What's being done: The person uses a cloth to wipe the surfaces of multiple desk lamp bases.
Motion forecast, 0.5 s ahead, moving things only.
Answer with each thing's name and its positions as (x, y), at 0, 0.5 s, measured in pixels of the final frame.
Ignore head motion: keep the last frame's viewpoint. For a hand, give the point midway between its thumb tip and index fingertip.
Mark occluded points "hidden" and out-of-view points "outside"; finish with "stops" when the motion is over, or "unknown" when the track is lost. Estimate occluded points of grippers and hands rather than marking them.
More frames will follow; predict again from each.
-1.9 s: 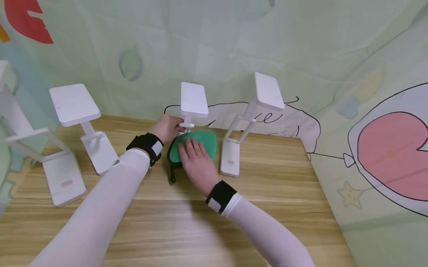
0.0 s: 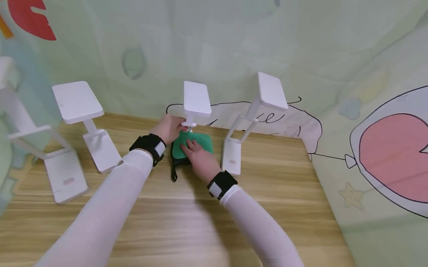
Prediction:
green cloth with black trim: (191, 148) (183, 155)
right hand: (193, 152) (183, 161)

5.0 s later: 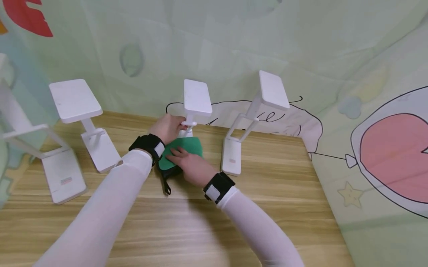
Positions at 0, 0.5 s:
green cloth with black trim: (181, 154) (184, 145)
right hand: (181, 160) (180, 147)

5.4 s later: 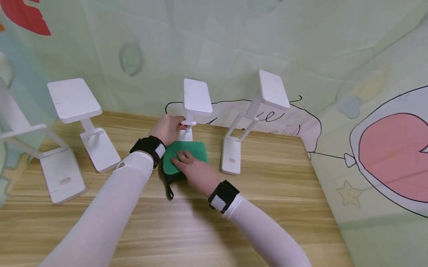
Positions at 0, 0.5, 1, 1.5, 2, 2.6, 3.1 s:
green cloth with black trim: (184, 158) (180, 148) (187, 146) (191, 155) (179, 155) (182, 144) (192, 149)
right hand: (185, 164) (178, 152) (189, 148) (192, 160) (177, 161) (181, 146) (191, 153)

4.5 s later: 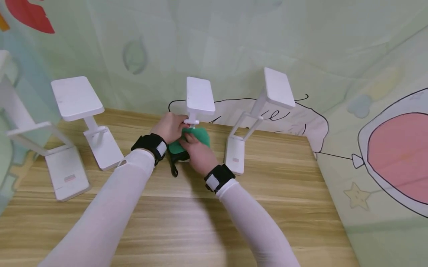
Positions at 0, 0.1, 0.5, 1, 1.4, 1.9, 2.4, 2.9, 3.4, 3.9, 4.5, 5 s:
green cloth with black trim: (189, 142) (191, 144) (196, 151) (187, 157) (182, 147) (187, 143) (197, 150) (188, 157) (184, 146) (189, 145) (196, 158) (182, 157)
right hand: (190, 145) (194, 147) (198, 155) (188, 162) (180, 151) (186, 146) (198, 156) (188, 164) (183, 150) (190, 146) (197, 165) (180, 163)

